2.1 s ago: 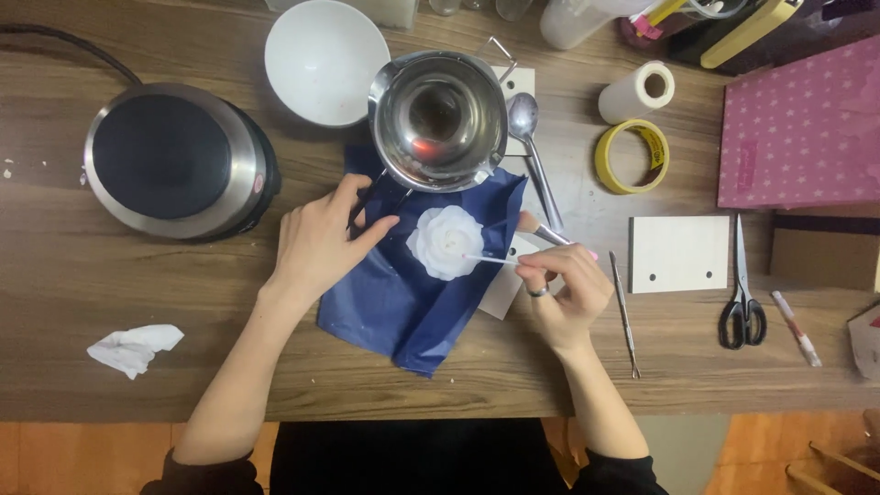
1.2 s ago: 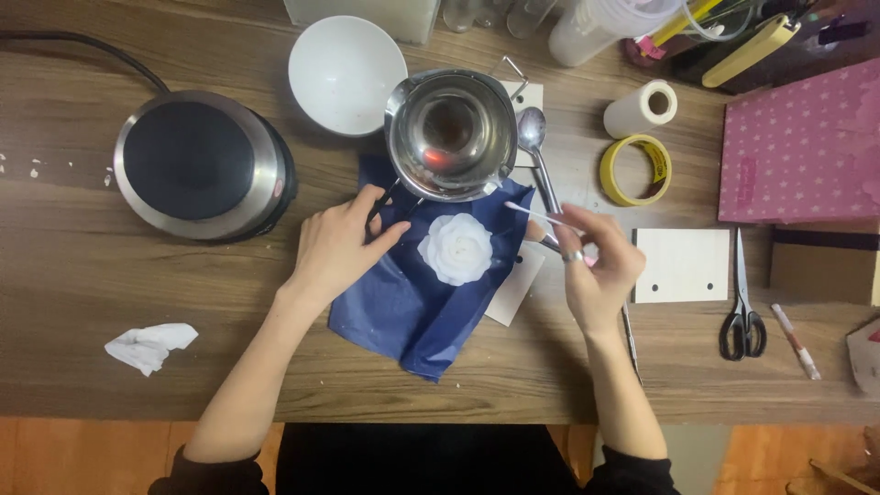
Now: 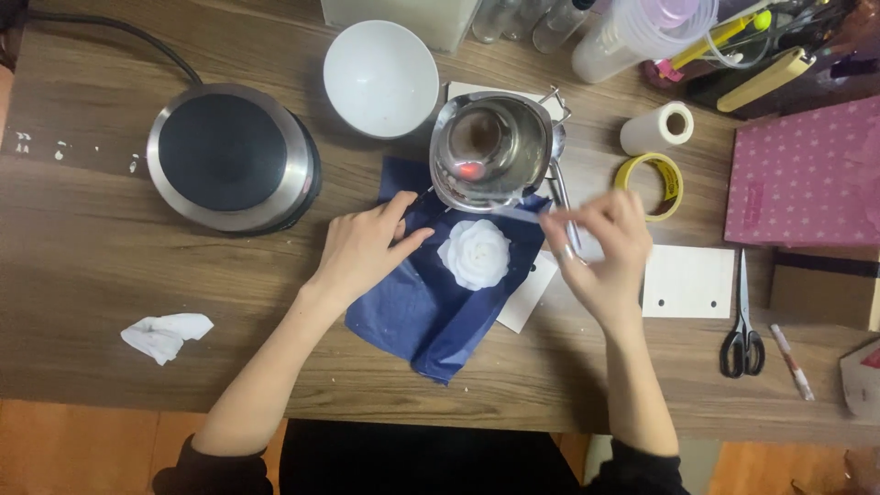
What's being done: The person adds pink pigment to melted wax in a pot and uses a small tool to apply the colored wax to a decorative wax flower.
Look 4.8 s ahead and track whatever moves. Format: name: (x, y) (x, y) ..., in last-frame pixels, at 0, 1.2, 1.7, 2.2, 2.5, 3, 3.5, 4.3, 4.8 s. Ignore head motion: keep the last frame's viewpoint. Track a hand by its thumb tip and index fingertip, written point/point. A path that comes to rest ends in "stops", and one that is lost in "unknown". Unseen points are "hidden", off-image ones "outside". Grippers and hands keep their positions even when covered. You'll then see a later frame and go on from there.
cotton swab: (520, 214) (512, 264) (512, 261) (511, 250) (502, 244) (497, 231) (485, 250) (502, 249) (538, 177)
right hand: (541, 216)/(551, 220) (540, 268)/(539, 275) (533, 261)/(540, 265) (532, 237)/(536, 242) (517, 224)/(518, 227) (488, 229)/(485, 214) (480, 247)/(476, 244) (505, 246)/(507, 242) (551, 176)/(558, 178)

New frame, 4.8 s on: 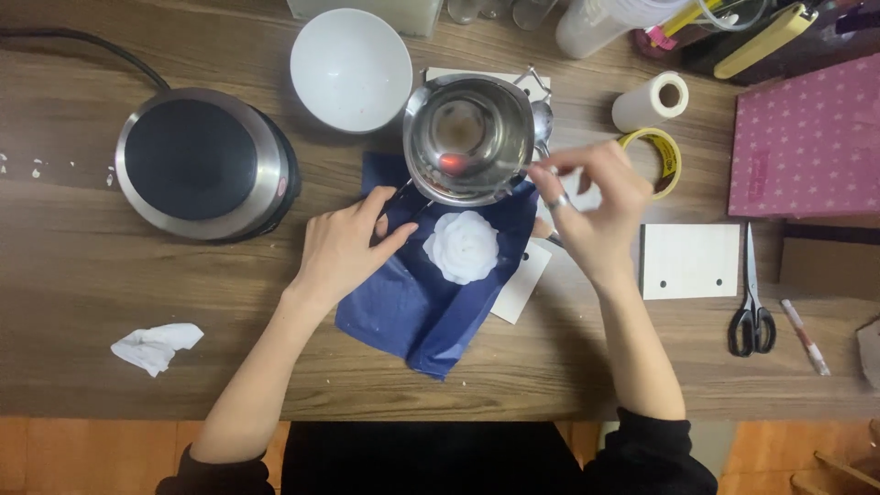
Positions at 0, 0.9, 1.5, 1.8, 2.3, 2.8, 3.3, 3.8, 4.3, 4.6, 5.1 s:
cotton swab: (517, 165) (473, 159) (506, 235) (498, 241) (499, 250) (503, 254) (507, 263) (505, 258) (507, 271) (512, 257) (481, 174)
right hand: (530, 162)/(538, 164) (474, 151)/(482, 154) (523, 224)/(529, 227) (514, 232)/(521, 237) (515, 247)/(521, 249) (515, 252)/(518, 253) (518, 265)/(522, 265) (518, 260)/(522, 260) (518, 271)/(519, 276) (526, 265)/(526, 266) (492, 171)/(494, 178)

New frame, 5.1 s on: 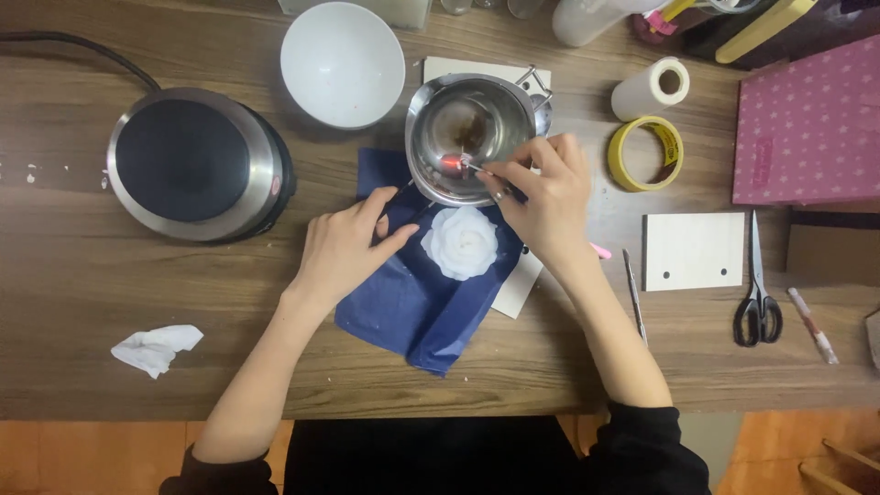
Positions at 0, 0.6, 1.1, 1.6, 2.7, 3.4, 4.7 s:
steel melting pot with black handle: (470, 139) (458, 120) stops
cotton swab: (477, 168) (514, 199) (505, 239) (506, 239) (509, 246) (510, 239) (472, 145)
right hand: (489, 165)/(491, 171) (543, 199)/(549, 201) (518, 237)/(525, 241) (518, 236)/(528, 242) (520, 242)/(528, 246) (524, 233)/(530, 241) (483, 135)/(483, 142)

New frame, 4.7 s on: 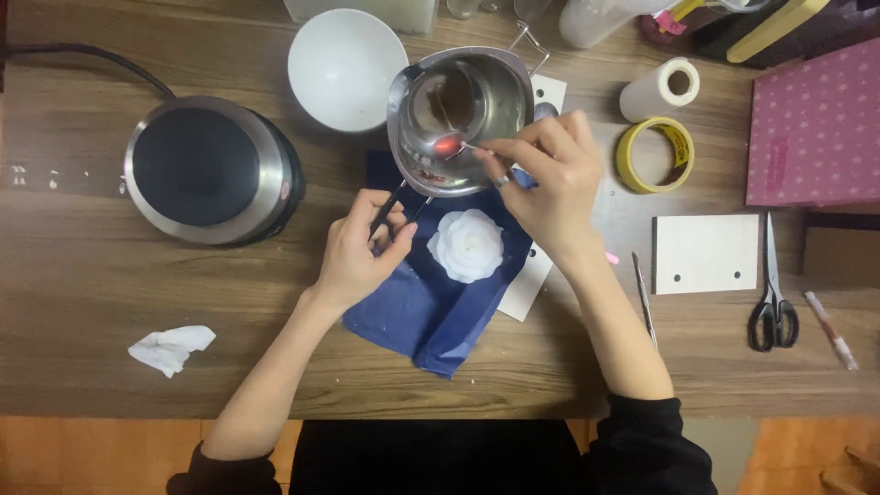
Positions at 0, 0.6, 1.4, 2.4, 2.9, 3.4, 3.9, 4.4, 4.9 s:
cotton swab: (474, 148) (522, 193) (521, 243) (519, 247) (519, 244) (520, 243) (520, 248) (518, 254) (519, 241)
right hand: (485, 138)/(486, 146) (546, 190)/(556, 195) (542, 241)/(547, 244) (540, 242)/(545, 248) (540, 240)/(544, 245) (543, 238)/(547, 245) (540, 241)/(546, 247) (539, 249)/(545, 254) (541, 238)/(544, 244)

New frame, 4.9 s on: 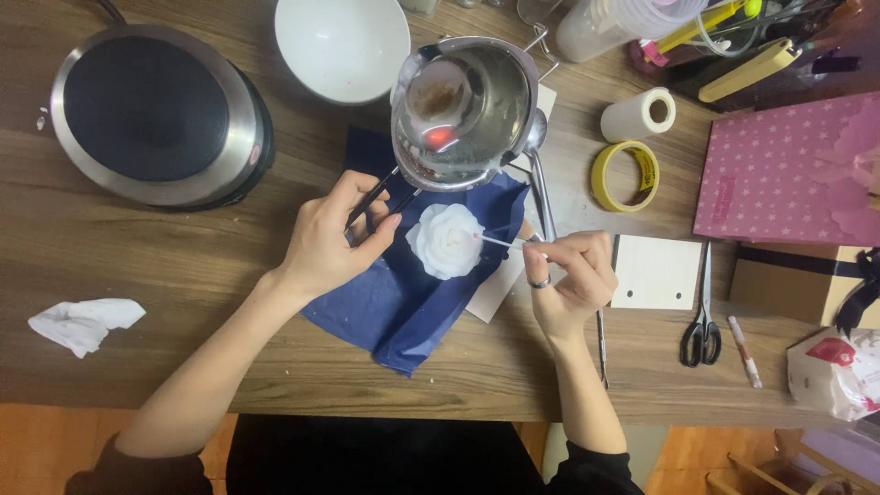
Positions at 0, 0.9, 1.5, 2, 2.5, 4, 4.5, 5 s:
cotton swab: (503, 243) (504, 256) (486, 136) (493, 205) (499, 257) (473, 261) stops
right hand: (527, 243)/(527, 249) (528, 252)/(530, 260) (500, 133)/(508, 144) (589, 185)/(573, 195) (529, 254)/(528, 260) (493, 265)/(498, 267) stops

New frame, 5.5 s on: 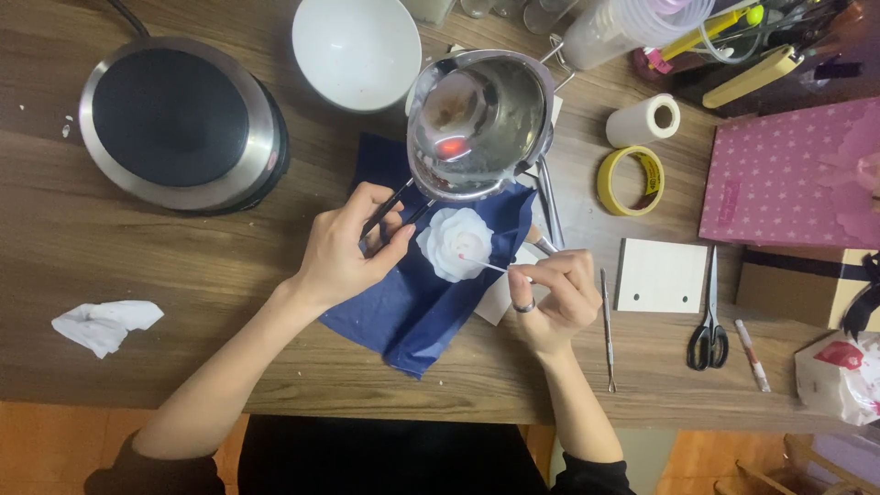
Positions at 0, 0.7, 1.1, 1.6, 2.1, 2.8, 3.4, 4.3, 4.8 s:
cotton swab: (487, 264) (478, 157) (512, 156) (520, 260) (492, 262) (493, 265) (494, 263) (482, 258) (477, 255)
right hand: (511, 268)/(511, 271) (494, 161)/(495, 162) (539, 165)/(540, 167) (559, 246)/(547, 262) (522, 253)/(516, 259) (516, 259)/(518, 264) (518, 257)/(516, 260) (504, 258)/(504, 257) (494, 259)/(498, 254)

